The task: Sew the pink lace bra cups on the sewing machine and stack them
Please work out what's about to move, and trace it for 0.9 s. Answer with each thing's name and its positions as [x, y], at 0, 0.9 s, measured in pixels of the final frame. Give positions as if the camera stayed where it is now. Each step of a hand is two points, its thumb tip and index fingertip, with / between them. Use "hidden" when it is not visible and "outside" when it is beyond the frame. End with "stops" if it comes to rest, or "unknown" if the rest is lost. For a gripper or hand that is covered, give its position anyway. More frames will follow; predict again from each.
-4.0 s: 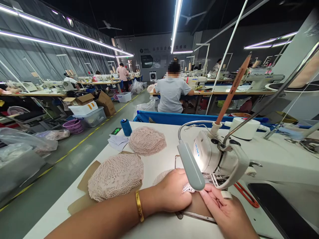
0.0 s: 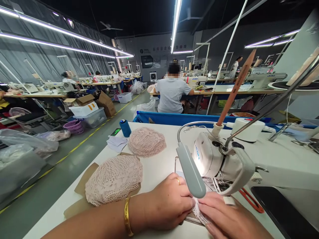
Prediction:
left hand: [190, 209]/[189, 210] [189, 204]/[187, 202]
right hand: [214, 220]/[205, 211] [213, 210]/[201, 206]

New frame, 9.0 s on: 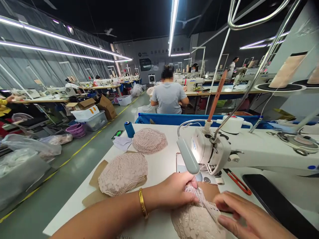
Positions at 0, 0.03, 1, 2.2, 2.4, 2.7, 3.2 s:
pink lace bra cup: [197, 216] [197, 216] [195, 207] [195, 206] [197, 207] [202, 215] [196, 203]
left hand: [201, 206]/[194, 190] [202, 206]/[196, 189] [196, 191]/[197, 196] [197, 195]/[194, 198] [201, 204]/[195, 205] [211, 227]/[196, 219] [194, 186]/[190, 192]
right hand: [211, 212]/[206, 196] [211, 212]/[206, 196] [201, 199]/[197, 194] [207, 199]/[201, 200] [208, 200]/[206, 207] unknown

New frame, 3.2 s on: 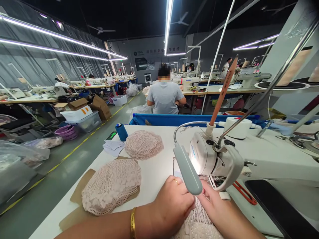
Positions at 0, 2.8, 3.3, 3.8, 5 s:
pink lace bra cup: [196, 220] [199, 191] [199, 195] [198, 195] [200, 209]
left hand: [193, 199]/[189, 206] [184, 192]/[191, 197] unknown
right hand: [199, 189]/[197, 186] [211, 188]/[208, 193] [203, 202]/[195, 187] [209, 197]/[200, 191] [210, 228]/[209, 232]

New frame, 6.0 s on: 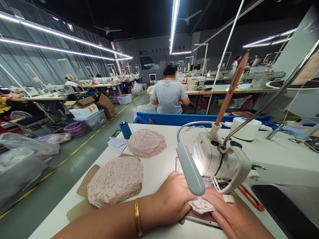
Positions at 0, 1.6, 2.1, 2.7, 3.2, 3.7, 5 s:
pink lace bra cup: [199, 200] [196, 197] [192, 191] [181, 170] [180, 174] [197, 216] [198, 211]
left hand: [191, 201]/[195, 203] [188, 209]/[184, 215] [190, 198]/[184, 201] [191, 189]/[189, 192] [192, 203]/[181, 187] [189, 200]/[187, 201] [193, 202]/[191, 197]

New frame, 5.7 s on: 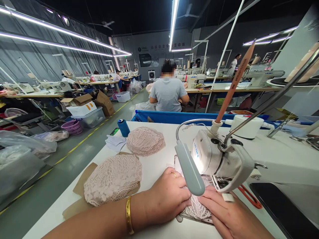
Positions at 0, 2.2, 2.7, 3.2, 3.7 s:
pink lace bra cup: [196, 202] hidden hidden [183, 216] [196, 219]
right hand: [216, 209]/[198, 198] [208, 204]/[191, 191] unknown

